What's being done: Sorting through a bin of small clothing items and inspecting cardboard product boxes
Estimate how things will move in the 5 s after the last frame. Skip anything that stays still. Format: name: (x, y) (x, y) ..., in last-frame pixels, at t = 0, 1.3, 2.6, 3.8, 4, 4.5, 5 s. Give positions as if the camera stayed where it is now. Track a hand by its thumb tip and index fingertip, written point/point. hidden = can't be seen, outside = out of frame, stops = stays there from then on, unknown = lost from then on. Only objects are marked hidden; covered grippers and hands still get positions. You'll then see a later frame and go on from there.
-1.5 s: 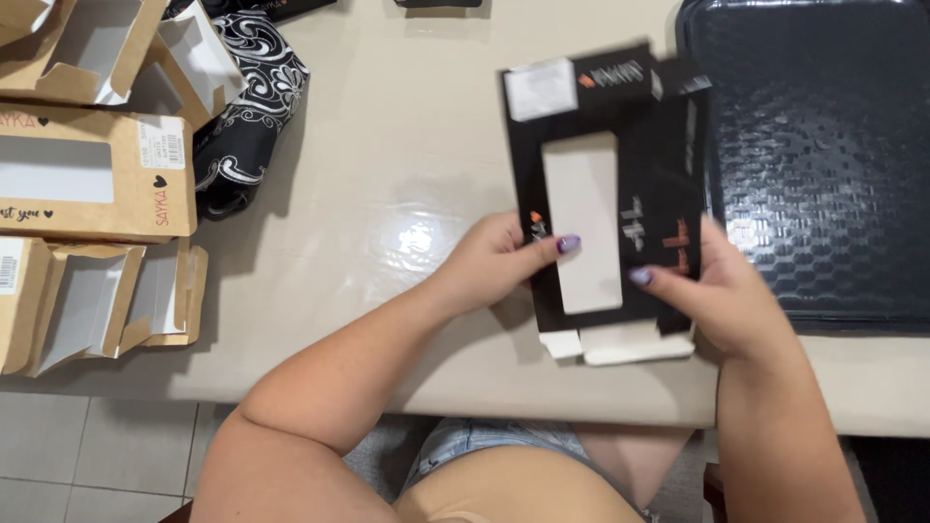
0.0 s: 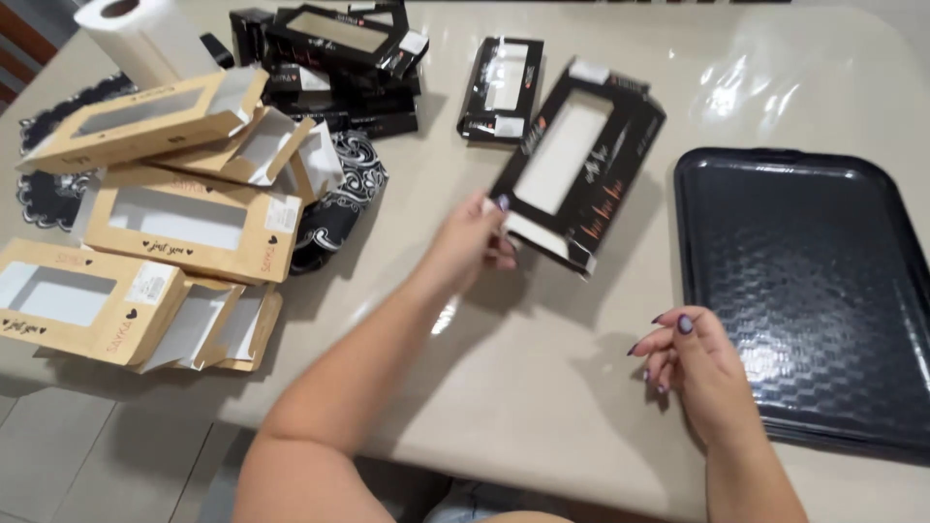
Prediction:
black windowed cardboard box: (577, 163) (503, 125) stops
black windowed cardboard box: (343, 39) hidden (715, 278) (733, 314) (735, 310) (733, 307) (735, 285)
right hand: (684, 315)/(666, 323) (693, 320)/(657, 323) (723, 344)/(735, 300) (727, 364)/(711, 312) (727, 363)/(722, 313) (726, 363)/(733, 311) (731, 342)/(736, 296)

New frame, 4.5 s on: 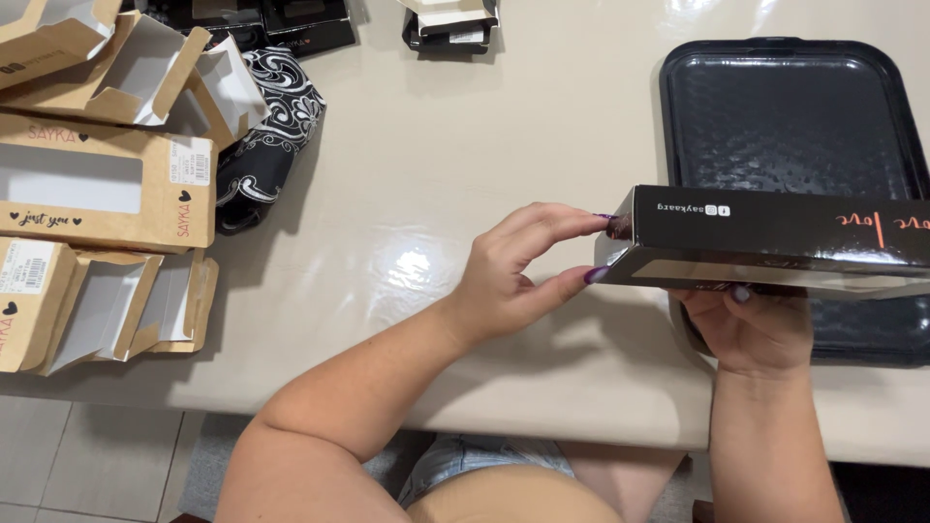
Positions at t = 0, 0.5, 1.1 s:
black windowed cardboard box: (777, 241) (766, 209) (758, 194)
right hand: (725, 292)/(734, 234) (729, 268)/(734, 215) (775, 233)/(750, 192)

